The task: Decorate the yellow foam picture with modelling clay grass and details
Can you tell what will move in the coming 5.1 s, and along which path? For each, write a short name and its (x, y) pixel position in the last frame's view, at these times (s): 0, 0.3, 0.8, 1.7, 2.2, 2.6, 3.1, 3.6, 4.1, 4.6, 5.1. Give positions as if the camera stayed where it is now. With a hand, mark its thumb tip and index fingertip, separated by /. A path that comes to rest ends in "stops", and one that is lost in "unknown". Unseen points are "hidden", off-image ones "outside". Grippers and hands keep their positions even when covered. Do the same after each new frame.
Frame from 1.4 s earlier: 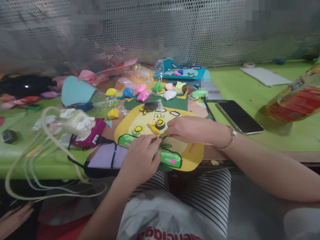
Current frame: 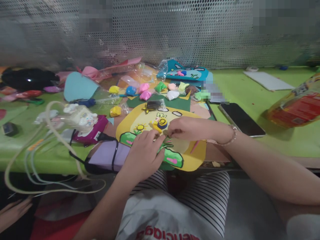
left hand: (162, 148)/(164, 138) (163, 148)/(164, 139) (161, 145)/(163, 137) (162, 140)/(163, 142) (163, 139)/(165, 139) (163, 138)/(165, 139) (160, 140)/(162, 141) (161, 140)/(164, 142) (160, 140)/(162, 142) (157, 142)/(160, 143) (158, 143)/(162, 143)
right hand: (175, 135)/(169, 140) (176, 135)/(171, 141) (173, 135)/(165, 141) (174, 131)/(170, 138) (178, 134)/(176, 140) (177, 135)/(181, 139) (176, 136)/(176, 138) (174, 136)/(177, 138) (174, 138)/(178, 140) (175, 136)/(178, 143) (176, 137)/(173, 145)

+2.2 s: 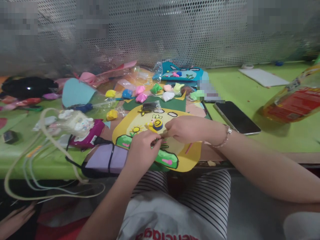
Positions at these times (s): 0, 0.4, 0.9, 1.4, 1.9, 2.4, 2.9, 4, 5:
small green clay piece: (162, 136) (161, 136) (161, 136) (162, 137) (161, 138) (159, 140) (160, 139) (160, 139) (154, 139)
left hand: (159, 140)/(160, 141) (158, 140)/(160, 141) (156, 141)/(158, 143) (157, 142)/(160, 144) (155, 142)/(158, 143) (152, 144)/(156, 144) (154, 145)/(157, 144) (154, 143)/(159, 144) (145, 143)/(152, 139)
right hand: (173, 135)/(172, 141) (172, 135)/(176, 140) (172, 137)/(172, 139) (169, 137)/(173, 139) (169, 139)/(174, 141) (170, 137)/(173, 144) (171, 138)/(169, 146) (171, 138)/(167, 147) (163, 141)/(159, 145)

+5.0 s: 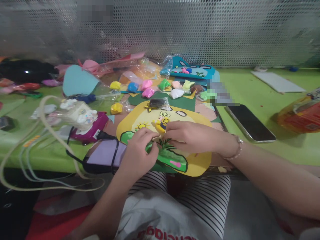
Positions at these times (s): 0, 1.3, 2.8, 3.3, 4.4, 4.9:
left hand: (153, 142)/(160, 138) (156, 142)/(161, 141) (160, 151)/(168, 147) (159, 149)/(166, 146) (161, 153)/(168, 146) (162, 152)/(166, 142)
right hand: (172, 141)/(166, 145) (170, 143)/(168, 146) (177, 146)/(185, 151) (178, 143)/(182, 148) (179, 143)/(183, 148) (178, 140)/(174, 145)

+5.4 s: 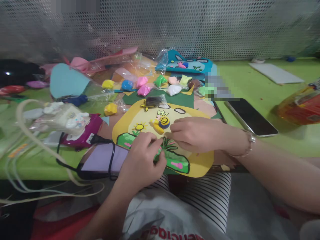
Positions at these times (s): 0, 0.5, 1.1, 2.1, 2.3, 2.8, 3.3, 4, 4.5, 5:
left hand: (160, 151)/(163, 143) (160, 151)/(164, 145) (161, 152)/(165, 141) (160, 151)/(165, 141) (160, 151)/(164, 142) (161, 151)/(164, 141) (161, 150)/(164, 143) (160, 151)/(164, 143) (163, 152)/(167, 145) (165, 153)/(169, 139)
right hand: (175, 141)/(177, 144) (174, 145)/(178, 147) (174, 142)/(176, 146) (174, 142)/(174, 148) (174, 142)/(174, 148) (173, 141)/(174, 147) (172, 144)/(171, 150) (173, 141)/(175, 148) (179, 141)/(179, 147) (182, 141)/(183, 147)

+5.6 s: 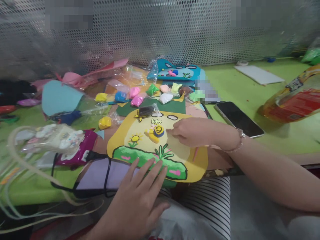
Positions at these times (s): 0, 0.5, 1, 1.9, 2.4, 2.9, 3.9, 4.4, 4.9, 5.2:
yellow foam picture: (158, 143) (158, 126) stops
pink clay sculpting tool: (194, 153) (194, 153) (194, 153) (194, 153) (195, 115) (193, 91) (166, 120) (166, 117) (166, 118) (166, 120)
left hand: (170, 200)/(168, 170) (184, 178)/(174, 149) (187, 175)/(175, 148) (205, 167)/(186, 145) (206, 170)/(187, 144) (193, 181)/(186, 148) stops

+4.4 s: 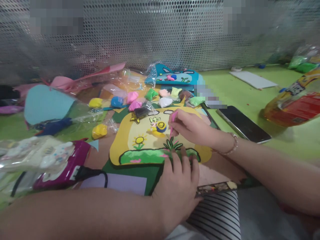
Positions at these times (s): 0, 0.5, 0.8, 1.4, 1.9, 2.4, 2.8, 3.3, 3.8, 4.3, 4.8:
right hand: (170, 123)/(174, 126) (171, 125)/(174, 128) (172, 131)/(176, 135) (172, 132)/(175, 136) (173, 129)/(175, 133) (173, 131)/(175, 134) (173, 131)/(175, 134) (174, 126)/(176, 130) (174, 129)/(176, 133) (175, 126)/(178, 131) (176, 125)/(178, 130)

